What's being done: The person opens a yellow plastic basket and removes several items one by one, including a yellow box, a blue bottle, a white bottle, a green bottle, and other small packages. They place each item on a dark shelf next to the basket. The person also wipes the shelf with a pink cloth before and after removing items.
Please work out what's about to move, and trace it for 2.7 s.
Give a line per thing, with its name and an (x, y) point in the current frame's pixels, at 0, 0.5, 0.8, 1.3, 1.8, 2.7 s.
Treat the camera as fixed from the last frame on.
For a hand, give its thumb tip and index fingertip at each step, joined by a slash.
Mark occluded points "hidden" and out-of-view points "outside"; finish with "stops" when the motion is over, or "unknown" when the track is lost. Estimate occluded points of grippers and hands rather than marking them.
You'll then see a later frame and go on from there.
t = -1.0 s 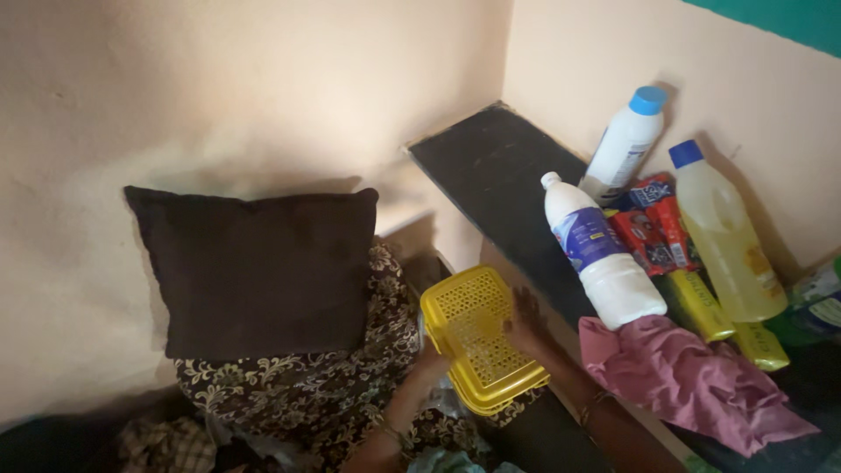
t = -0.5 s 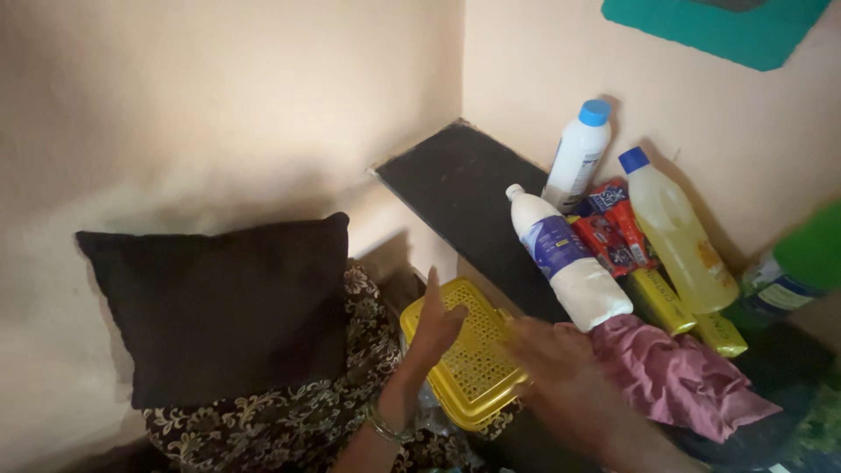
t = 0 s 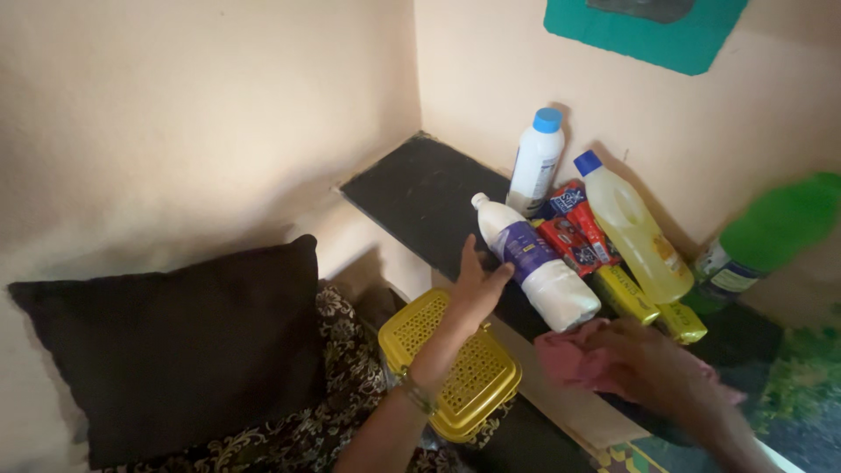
pink cloth: (611, 361) (512, 216) (450, 157) (461, 170) (420, 141) (380, 168)
left hand: (512, 263)/(470, 233) (491, 240)/(479, 209) (435, 184)/(429, 143) (468, 194)/(465, 169) (433, 144)/(425, 127) (385, 176)/(382, 157)
right hand: (591, 382)/(583, 358) (517, 244)/(519, 191) (513, 274)/(504, 232) (506, 280)/(490, 253) (523, 268)/(500, 249) (532, 261)/(502, 237)

